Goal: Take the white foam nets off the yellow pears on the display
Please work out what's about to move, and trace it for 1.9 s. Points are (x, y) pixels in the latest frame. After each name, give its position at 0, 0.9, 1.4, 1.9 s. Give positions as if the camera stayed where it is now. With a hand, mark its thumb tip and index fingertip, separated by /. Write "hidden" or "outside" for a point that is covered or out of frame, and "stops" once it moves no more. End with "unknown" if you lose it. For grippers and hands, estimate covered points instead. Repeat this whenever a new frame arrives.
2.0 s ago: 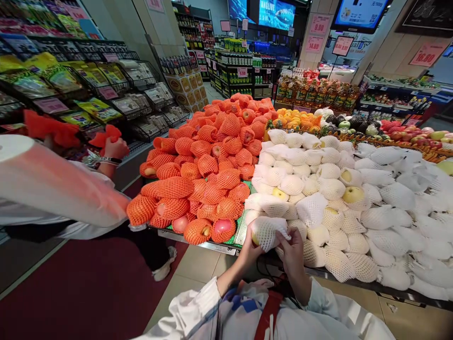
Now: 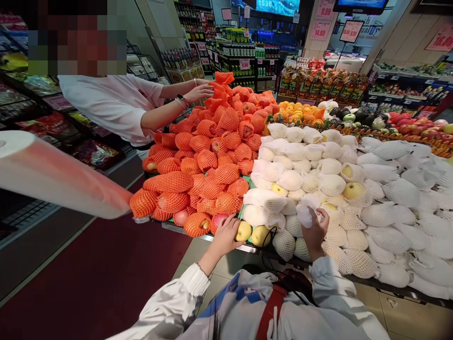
white foam net: (306, 212) (328, 229) (304, 224) (240, 197)
left hand: (243, 239)/(240, 223) (257, 246)/(263, 231) (269, 232)/(274, 217) (245, 201)/(241, 194)
right hand: (305, 217)/(307, 207) (322, 230)/(332, 221) (297, 231)/(309, 213) (271, 206)/(284, 198)

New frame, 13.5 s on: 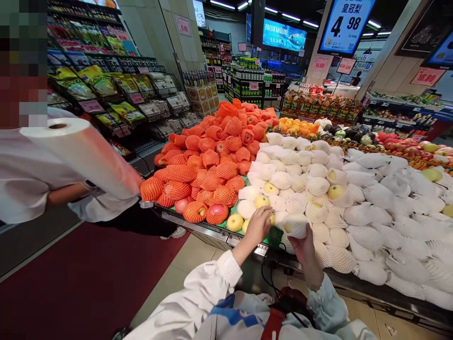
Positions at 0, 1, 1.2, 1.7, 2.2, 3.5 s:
yellow pear: (290, 225) (281, 233) (277, 233) (275, 236) (272, 234) (263, 216)
white foam net: (293, 225) (325, 244) (322, 256) (299, 282) (284, 262) (268, 236)
left hand: (271, 221)/(276, 213) (289, 243)/(283, 227) (282, 244)/(277, 222) (276, 246)/(276, 227) (255, 233)/(253, 220) (252, 215)/(246, 200)
right hand: (307, 223)/(297, 221) (338, 229)/(321, 227) (316, 233)/(320, 239) (280, 262)/(281, 263) (270, 242)/(277, 230) (263, 212)/(272, 204)

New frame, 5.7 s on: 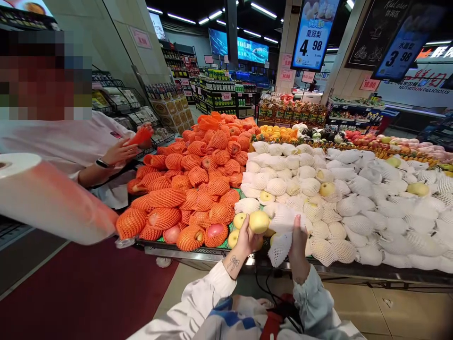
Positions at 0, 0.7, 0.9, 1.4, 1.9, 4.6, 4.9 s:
yellow pear: (260, 219) (250, 210) (254, 214) (254, 217) (252, 217) hidden hidden
yellow pear: hidden hidden hidden hidden hidden (279, 224) (271, 217)
white foam net: (279, 250) (302, 246) (303, 245) hidden hidden (271, 257) (298, 249)
white foam net: (285, 220) (303, 225) (304, 225) hidden hidden (285, 259) (287, 241)
white foam net: hidden hidden hidden hidden hidden (282, 225) (298, 220)
right hand: (298, 216)/(292, 214) (309, 219)/(316, 216) (306, 222)/(305, 217) (258, 228)/(259, 214) (253, 223)/(258, 213) (294, 223)/(284, 230) (315, 216)/(305, 219)

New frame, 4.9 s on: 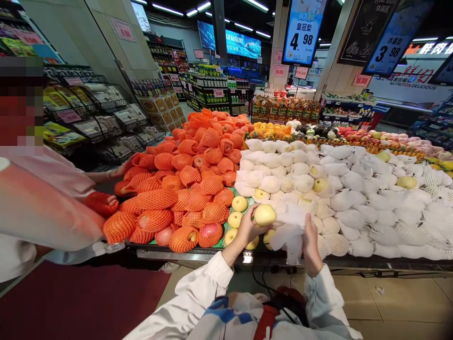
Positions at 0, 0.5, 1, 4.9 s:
yellow pear: (265, 214) (246, 206) (254, 207) (247, 232)
white foam net: (292, 246) (305, 250) (309, 249) hidden
white foam net: (281, 238) (293, 240) (295, 238) hidden
white foam net: (292, 217) (306, 222) (311, 220) hidden
left hand: (270, 227)/(261, 208) (252, 211)/(244, 199) (260, 212)/(259, 203) unknown
right hand: (308, 213)/(298, 216) (320, 217)/(315, 219) (324, 218)/(319, 222) (309, 299)/(308, 282)

